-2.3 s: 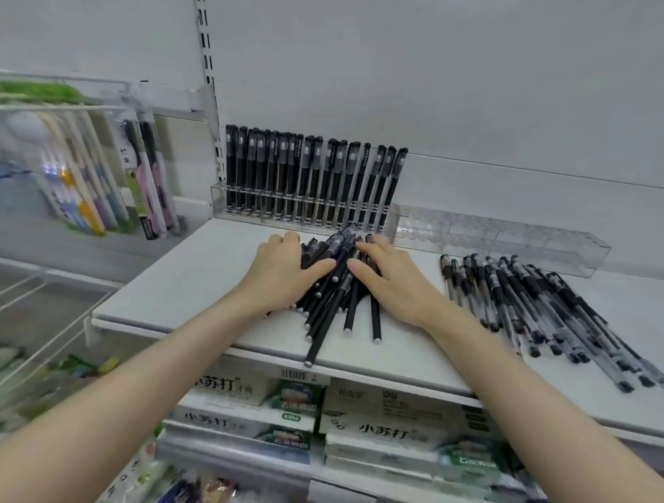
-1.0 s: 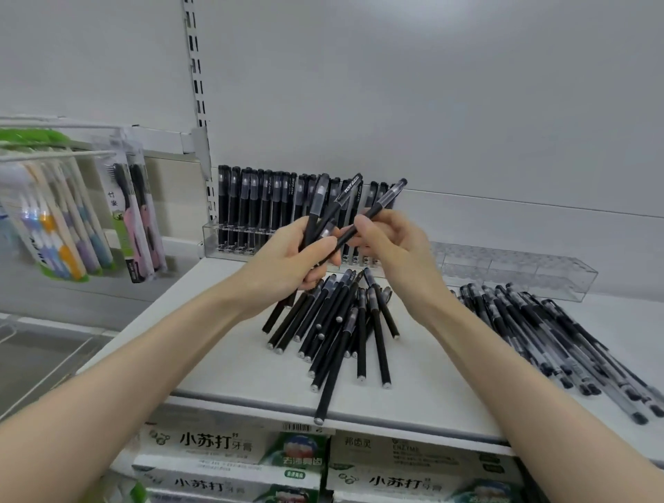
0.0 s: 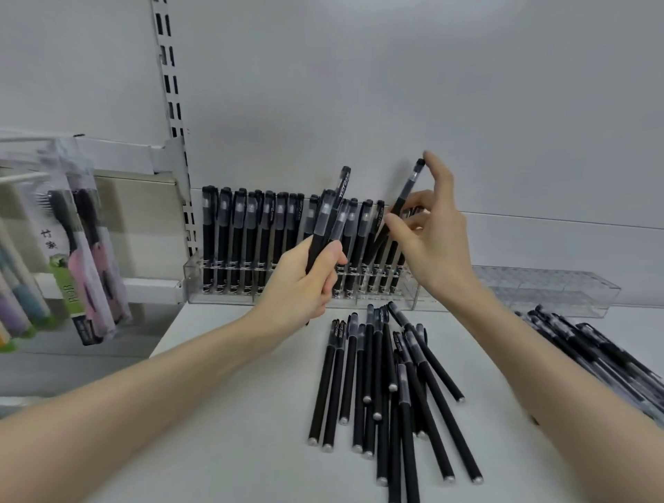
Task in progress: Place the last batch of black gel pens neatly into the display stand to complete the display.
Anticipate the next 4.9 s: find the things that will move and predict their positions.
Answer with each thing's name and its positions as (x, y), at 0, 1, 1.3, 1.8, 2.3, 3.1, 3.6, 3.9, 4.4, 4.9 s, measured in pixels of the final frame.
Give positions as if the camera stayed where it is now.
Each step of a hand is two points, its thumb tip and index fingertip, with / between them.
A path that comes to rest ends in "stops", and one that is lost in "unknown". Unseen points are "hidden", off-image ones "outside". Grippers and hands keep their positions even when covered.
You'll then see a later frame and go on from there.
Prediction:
black gel pen: (395, 212) (370, 246) stops
black gel pen: (332, 242) (337, 253) (347, 261) (407, 221) (385, 239) (385, 247) stops
black gel pen: (331, 216) (329, 237) (341, 247) (335, 240) (335, 241) (335, 242) (367, 236) (429, 217) (399, 239) (396, 247)
black gel pen: (316, 244) (309, 265) (318, 270) (312, 270) (312, 270) (312, 270) (318, 277) (319, 268) (326, 268) (325, 267)
left hand: (339, 243)/(344, 263) (330, 258)/(337, 282) (341, 268)/(349, 291) (333, 263)/(341, 287) (333, 265)/(341, 290) (334, 264)/(340, 290) (341, 272)/(350, 292) (327, 255)/(338, 279) (331, 262)/(339, 280) (324, 265)/(337, 277)
right hand: (388, 211)/(423, 150) (373, 215)/(375, 195) (357, 238)/(362, 219) (423, 195)/(434, 175) (394, 210)/(390, 193) (391, 213)/(391, 197) (380, 215)/(387, 194) (440, 193)/(451, 168) (402, 213)/(406, 188) (398, 225)/(399, 201)

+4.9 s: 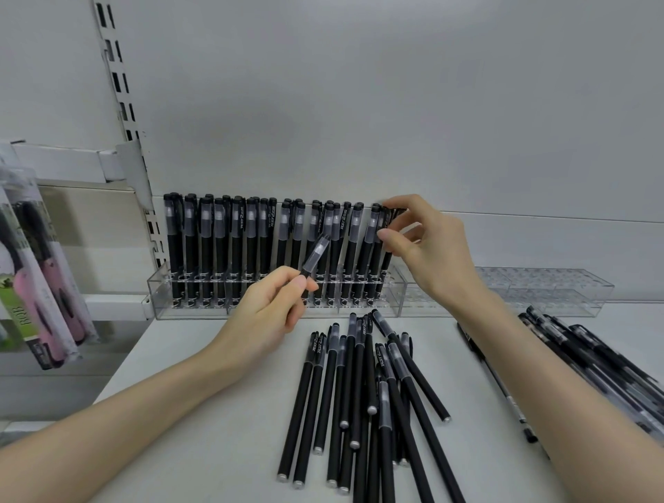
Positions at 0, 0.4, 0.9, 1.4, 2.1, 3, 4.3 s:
black gel pen: (303, 276) (321, 278) (426, 221) (392, 250) (393, 254) (393, 254) hidden
black gel pen: hidden hidden hidden hidden hidden (302, 366) (254, 317)
black gel pen: hidden hidden hidden hidden hidden (288, 391) (227, 341)
left hand: (299, 275)/(315, 287) (326, 291)/(339, 286) (326, 308)/(327, 278) (326, 313)/(328, 276) (337, 319)/(327, 286) (340, 384)/(324, 353) (276, 281)/(284, 299)
right hand: (379, 229)/(379, 203) (332, 249)/(335, 227) (443, 180)/(457, 166) (399, 213)/(397, 200) (387, 247)/(382, 254) (346, 340)/(343, 311) (284, 259)/(284, 265)

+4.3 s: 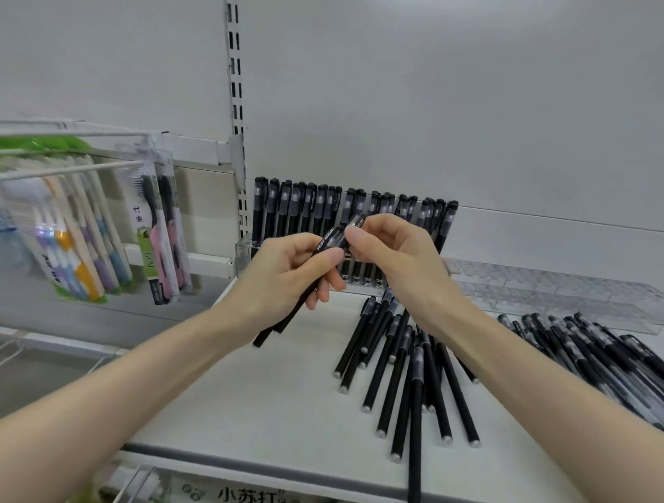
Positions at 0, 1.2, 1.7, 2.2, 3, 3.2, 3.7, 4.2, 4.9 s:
black gel pen: (317, 275) (241, 215) (243, 220) (243, 220) (243, 220) (243, 220) (243, 220) (243, 220) hidden
black gel pen: (298, 287) (201, 246) (220, 234) (265, 194) (255, 217) (259, 219) (255, 220) (252, 220) hidden
left hand: (339, 246)/(343, 263) (213, 238)/(232, 235) (235, 228)/(230, 251) (242, 252)/(243, 227) (238, 242)/(244, 232) (237, 242)/(244, 233) (237, 241)/(243, 230) (236, 243)/(242, 224) (383, 325)/(359, 300)
right hand: (347, 229)/(346, 235) (241, 191)/(248, 171) (223, 202)/(229, 196) (274, 152)/(279, 150) (256, 178)/(263, 168) (258, 181)/(269, 177) (256, 186)/(265, 180) (260, 195)/(261, 177) (419, 311)/(411, 312)

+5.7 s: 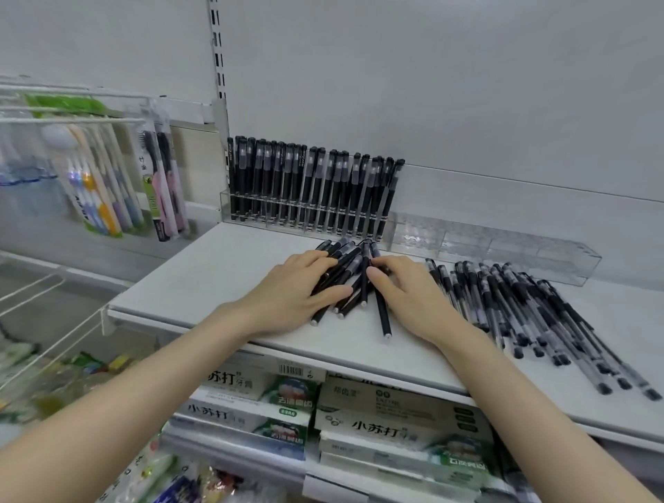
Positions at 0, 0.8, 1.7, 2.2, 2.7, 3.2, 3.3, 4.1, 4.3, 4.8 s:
black gel pen: hidden hidden (286, 210) (273, 160) (255, 154) (251, 170) (249, 172) (236, 170) stops
black gel pen: hidden hidden (286, 236) (229, 182) (231, 175) (223, 178) (223, 179) (258, 141) (256, 147) (255, 174)
black gel pen: hidden hidden (273, 232) (229, 162) (219, 165) (209, 166) (209, 169) (211, 161) (210, 158) (216, 161)
pile of black gel pens: (348, 278) (340, 281) (341, 291) stops
left hand: (353, 288)/(341, 255) (339, 263)/(317, 257) (304, 216)/(303, 222) (236, 172)/(248, 178) (220, 177)/(232, 189) (212, 179)/(224, 196) (212, 179)/(225, 197) (216, 175)/(227, 191) (207, 169)/(219, 190) (215, 175)/(222, 188)
right hand: (368, 267)/(365, 261) (358, 268)/(362, 250) (331, 224)/(332, 212) (284, 125)/(288, 129) (255, 124)/(258, 126) (250, 143)/(251, 135) (250, 145)/(248, 136) (266, 118)/(273, 100) (258, 126)/(261, 108) (252, 150)/(259, 139)

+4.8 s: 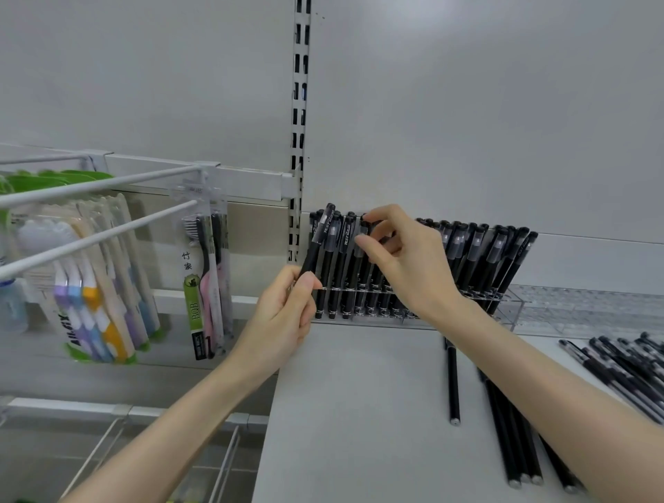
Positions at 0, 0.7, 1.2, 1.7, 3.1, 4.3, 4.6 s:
black gel pen: (312, 253) (393, 232) (373, 262) (371, 267) hidden hidden hidden
black gel pen: hidden hidden hidden hidden hidden (535, 355) (513, 298)
black gel pen: hidden hidden hidden hidden hidden (490, 406) (465, 381)
black gel pen: hidden hidden hidden hidden hidden (513, 384) (486, 355)
pile of black gel pens: (522, 430) (522, 430) (522, 430) (522, 430) (525, 406) (545, 421) (545, 421)
left hand: (311, 273)/(319, 288) (336, 305)/(338, 289) (340, 311)/(338, 294) (348, 309)/(338, 299) (518, 383)/(478, 394) (557, 365)/(549, 378) (527, 345)/(520, 358)
right hand: (357, 233)/(363, 218) (403, 211)/(411, 177) (381, 238)/(379, 213) (398, 251)/(393, 227) (522, 363)/(502, 333) (553, 320)/(520, 315) (520, 267)/(511, 269)

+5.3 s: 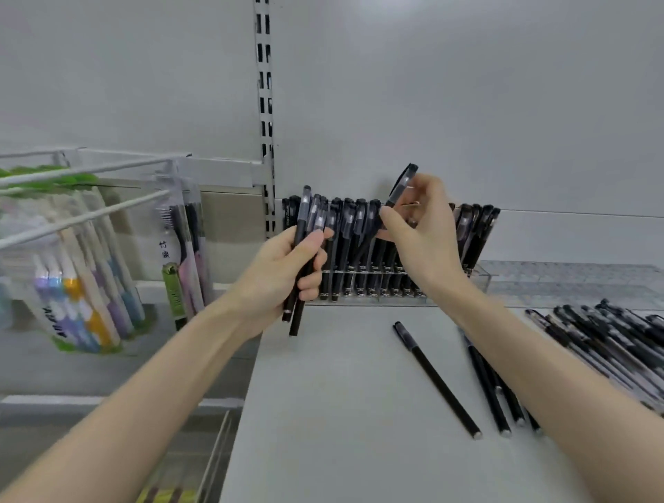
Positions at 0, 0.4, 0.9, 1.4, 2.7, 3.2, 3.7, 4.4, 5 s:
black gel pen: (383, 215) (365, 224) hidden hidden hidden hidden hidden hidden hidden
black gel pen: (310, 254) (318, 254) (352, 251) (397, 213) (383, 244) hidden hidden hidden hidden
black gel pen: (304, 249) (310, 245) (345, 246) (329, 245) (411, 224) (386, 242) (384, 243) hidden hidden
black gel pen: (298, 246) (303, 242) (337, 248) (316, 247) (345, 249) (337, 249) (350, 249) (389, 255) (417, 222)
left hand: (320, 233)/(335, 237) (325, 235)/(339, 239) (357, 245)/(370, 252) (334, 242)/(345, 253) (359, 248)/(375, 259) (339, 254)/(353, 262) (350, 253)/(361, 264) (391, 263)/(403, 268) (358, 297)/(354, 278)
right hand: (387, 205)/(401, 179) (365, 215)/(373, 170) (364, 223)/(365, 206) (406, 182)/(420, 170) (428, 186)/(435, 168) (387, 211)/(396, 192) (387, 213)/(392, 198) (397, 229)/(402, 206) (422, 194)/(440, 169)

